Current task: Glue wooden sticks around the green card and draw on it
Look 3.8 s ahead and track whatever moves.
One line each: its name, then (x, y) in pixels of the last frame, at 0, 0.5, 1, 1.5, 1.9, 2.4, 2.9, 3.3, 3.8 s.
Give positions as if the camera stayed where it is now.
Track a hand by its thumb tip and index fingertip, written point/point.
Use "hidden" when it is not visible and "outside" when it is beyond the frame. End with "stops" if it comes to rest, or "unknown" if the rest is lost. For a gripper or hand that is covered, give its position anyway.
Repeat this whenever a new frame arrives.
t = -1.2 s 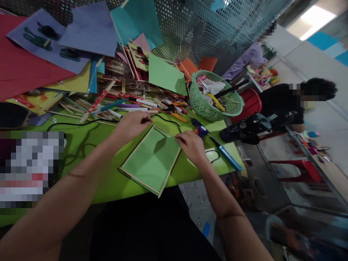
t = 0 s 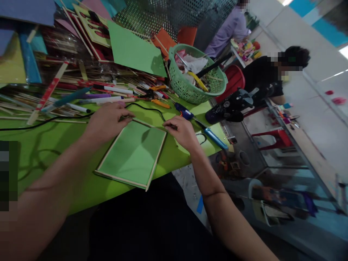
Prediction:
thin wooden stick: (148, 123) (147, 125) (145, 124) (146, 121) (122, 99) (116, 97) (122, 96) stops
orange-handled cutting pliers: (155, 94) (155, 94) (155, 94) (155, 94) (152, 96) (152, 87) (145, 95) stops
left hand: (130, 118)/(133, 117) (131, 119)/(133, 120) (130, 125)/(133, 117) (135, 121)/(140, 116) (118, 103)/(126, 101) (117, 98)/(125, 102) (121, 101)/(126, 109) (122, 101)/(127, 110) (123, 103)/(129, 111)
right hand: (166, 126)/(162, 127) (163, 128)/(159, 130) (161, 129)/(161, 131) (155, 118)/(155, 121) (156, 104)/(149, 86) (150, 96)/(145, 86) (141, 106)/(131, 94) (139, 107)/(129, 96) (139, 106)/(135, 102)

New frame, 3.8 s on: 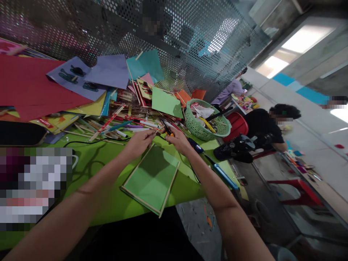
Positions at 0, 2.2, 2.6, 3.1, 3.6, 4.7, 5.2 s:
green card with wooden stick border: (152, 179) (152, 179) (152, 179) (152, 177) (143, 177) (142, 168) (140, 173)
thin wooden stick: (157, 130) (155, 140) (154, 146) (151, 146) (153, 149) (159, 168) (112, 186)
left hand: (157, 134)/(158, 140) (158, 144)/(156, 139) (157, 150)/(152, 143) (149, 150)/(146, 150) (152, 148)/(151, 148) (150, 172)/(147, 174) (108, 193)/(108, 174)
right hand: (166, 137)/(162, 134) (162, 170)/(159, 169) (195, 177)/(191, 176) (179, 181)/(173, 178) (163, 187)/(162, 188) (172, 168)/(162, 161) (161, 160)/(158, 157)

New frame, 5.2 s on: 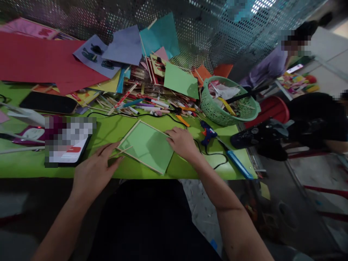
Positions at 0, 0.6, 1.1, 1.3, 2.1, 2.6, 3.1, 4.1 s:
green card with wooden stick border: (147, 146) (162, 141) stops
thin wooden stick: (122, 152) (144, 130) (163, 143) (165, 149) (162, 162) (165, 161) (169, 160) (165, 162)
left hand: (119, 156)/(119, 142) (143, 129)/(143, 120) (157, 144)/(161, 127) (160, 150)/(167, 133) (143, 157)/(145, 157) (154, 162)/(153, 164) (153, 161)/(152, 163) (148, 159)/(151, 159)
right hand: (168, 138)/(165, 135) (178, 145)/(178, 139) (173, 145)/(168, 141) (171, 150)/(169, 151) (178, 157)/(174, 159) (177, 159)/(173, 159) (189, 155)/(185, 155) (182, 159)/(181, 160)

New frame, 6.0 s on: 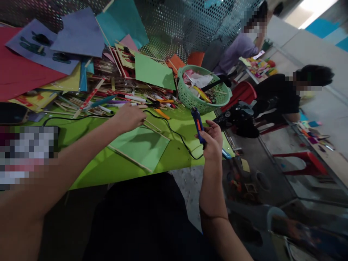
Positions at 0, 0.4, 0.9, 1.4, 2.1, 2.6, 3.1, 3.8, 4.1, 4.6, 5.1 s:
thin wooden stick: (151, 128) (130, 131) (130, 149) (141, 135) (142, 141) stops
blue hot glue gun: (199, 126) (208, 126) (203, 124) (184, 125) (149, 118) stops
left hand: (140, 120)/(141, 122) (118, 135)/(113, 138) (125, 151)/(117, 160) (131, 140)/(133, 140) (131, 146)/(134, 144) stops
right hand: (200, 131)/(207, 122) (209, 133)/(211, 126) (204, 130)/(198, 129) (183, 128)/(178, 127) (141, 123)/(146, 127) (139, 124)/(146, 129) stops

